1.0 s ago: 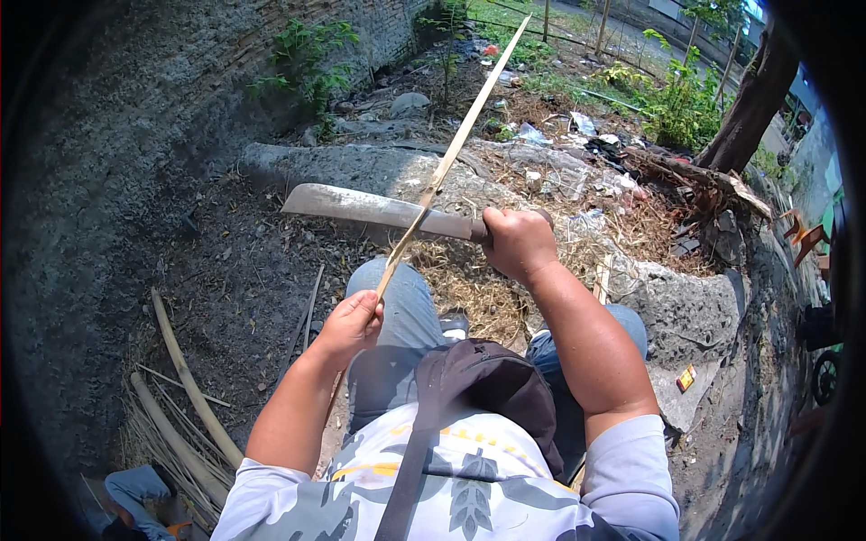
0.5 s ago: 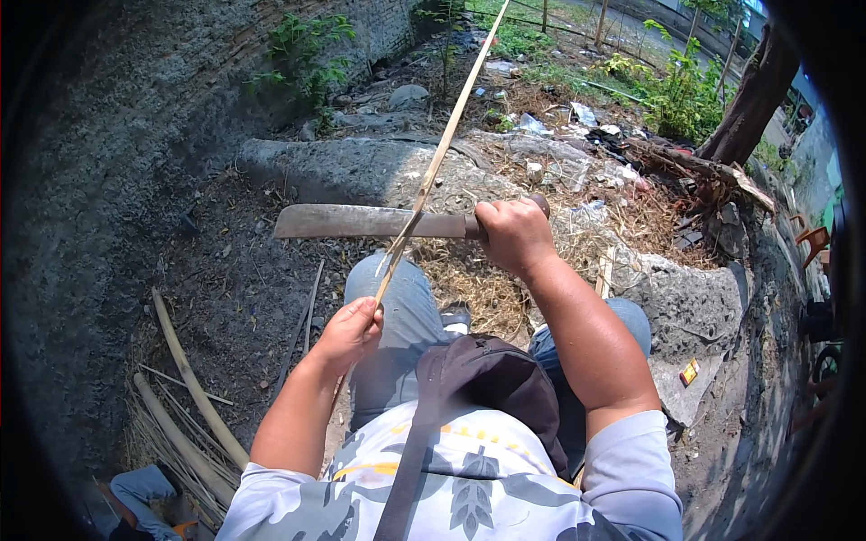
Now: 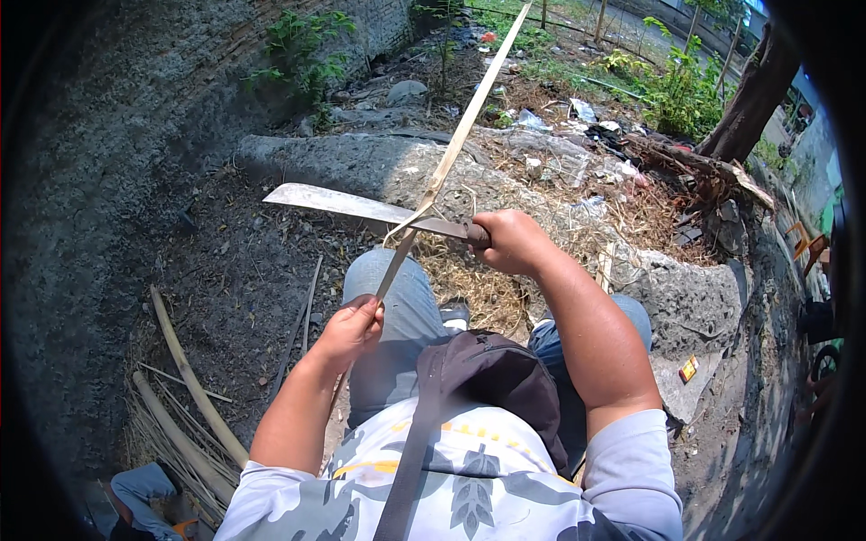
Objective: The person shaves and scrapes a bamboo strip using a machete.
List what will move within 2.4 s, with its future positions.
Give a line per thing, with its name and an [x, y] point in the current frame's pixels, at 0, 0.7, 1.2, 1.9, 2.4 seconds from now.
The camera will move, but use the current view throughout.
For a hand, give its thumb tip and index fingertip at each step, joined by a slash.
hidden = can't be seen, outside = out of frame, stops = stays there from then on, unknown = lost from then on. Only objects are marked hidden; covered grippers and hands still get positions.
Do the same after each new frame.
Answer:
machete with wooden handle: [394, 215] [412, 193] [433, 209] [434, 205] [402, 215]
right hand: [480, 249]/[483, 238] [496, 239]/[495, 229] [499, 216]/[503, 212] [497, 219]/[501, 215] [480, 251]/[480, 238]

